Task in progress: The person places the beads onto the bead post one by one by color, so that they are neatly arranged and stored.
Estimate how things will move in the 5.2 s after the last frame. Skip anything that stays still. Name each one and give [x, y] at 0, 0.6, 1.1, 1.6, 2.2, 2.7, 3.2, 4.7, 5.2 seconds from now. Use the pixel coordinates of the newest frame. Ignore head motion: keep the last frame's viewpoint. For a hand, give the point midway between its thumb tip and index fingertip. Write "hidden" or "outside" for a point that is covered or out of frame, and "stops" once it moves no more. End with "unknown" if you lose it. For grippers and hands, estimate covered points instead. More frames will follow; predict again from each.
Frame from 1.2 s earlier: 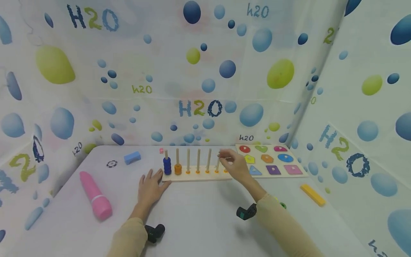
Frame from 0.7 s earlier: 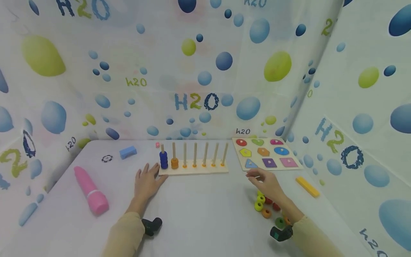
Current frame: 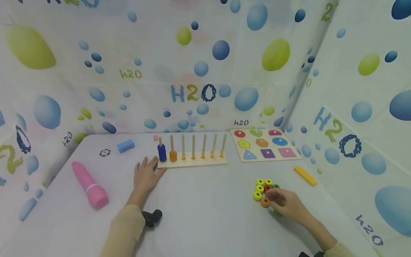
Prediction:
orange wooden bead: [265, 203] [264, 199] [226, 169] [188, 147] [173, 134] [172, 151] stops
orange wooden bead: [286, 211] [286, 211] [286, 211] [286, 211] [286, 211] [286, 211] hidden [285, 211] [285, 193]
right hand: [261, 198] [256, 196] [219, 168] [182, 144] [165, 132] [173, 132] [217, 144] [282, 208] [279, 189]

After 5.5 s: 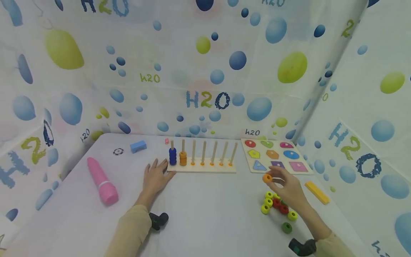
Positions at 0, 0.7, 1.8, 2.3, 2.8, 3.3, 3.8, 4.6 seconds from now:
orange wooden bead: [267, 178] [212, 147] [183, 139] [182, 150] stops
right hand: [262, 175] [207, 144] [179, 135] [186, 137] [219, 146] [246, 176] [261, 206] [258, 204]

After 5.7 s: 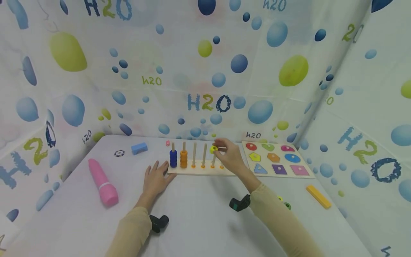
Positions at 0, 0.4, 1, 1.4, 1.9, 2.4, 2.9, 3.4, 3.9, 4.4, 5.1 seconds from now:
yellow wooden bead: [213, 149] [199, 143] [194, 146] [192, 164] stops
yellow wooden bead: [266, 204] [266, 204] [266, 204] [266, 204] [266, 204] [266, 204] [266, 204] [266, 203] [257, 185] [228, 161] [198, 141]
right hand: [209, 146] [194, 140] [190, 139] [197, 138] [227, 156] [253, 182] [264, 197] [260, 200] [251, 182] [223, 158] [192, 138]

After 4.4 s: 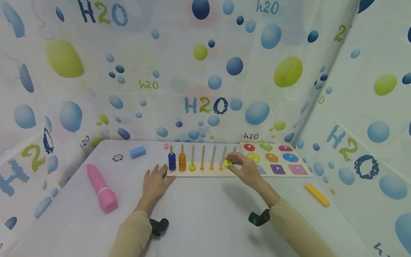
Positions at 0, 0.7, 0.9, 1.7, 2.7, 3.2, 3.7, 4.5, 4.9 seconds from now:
yellow wooden bead: [228, 163] [197, 144] [195, 144] [192, 164] stops
yellow wooden bead: [270, 198] [270, 198] [270, 198] [270, 198] [270, 198] [269, 199] [263, 189] [218, 160] [201, 148]
right hand: [222, 161] [190, 142] [188, 141] [200, 146] [258, 184] [262, 194] [257, 185] [212, 156] [195, 144]

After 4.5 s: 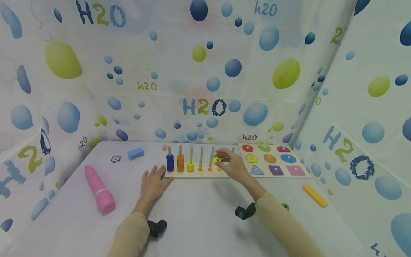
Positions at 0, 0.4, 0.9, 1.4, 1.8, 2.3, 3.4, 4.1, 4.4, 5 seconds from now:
yellow wooden bead: [216, 161] [200, 149] [191, 144] [191, 161] stops
yellow wooden bead: [277, 200] [277, 200] [277, 200] [277, 200] [277, 200] hidden [277, 202] [248, 184] [225, 171] [199, 149]
right hand: [210, 157] [194, 146] [185, 140] [189, 140] [203, 147] [236, 166] [271, 197] [243, 179] [220, 167] [194, 146]

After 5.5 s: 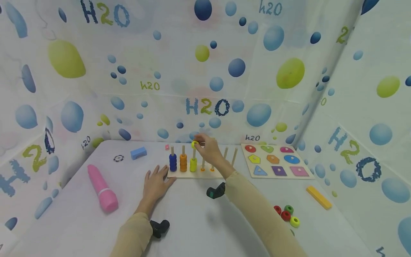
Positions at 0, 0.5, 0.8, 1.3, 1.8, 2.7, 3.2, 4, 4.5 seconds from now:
yellow wooden bead: [195, 144] [194, 157] stops
yellow wooden bead: [295, 222] [295, 222] [295, 222] [295, 222] [295, 222] [294, 220] [293, 208] [224, 167] [200, 147]
right hand: [189, 141] [192, 141] [201, 151] [236, 167] [272, 188] [290, 216] [287, 205] [220, 164] [196, 145]

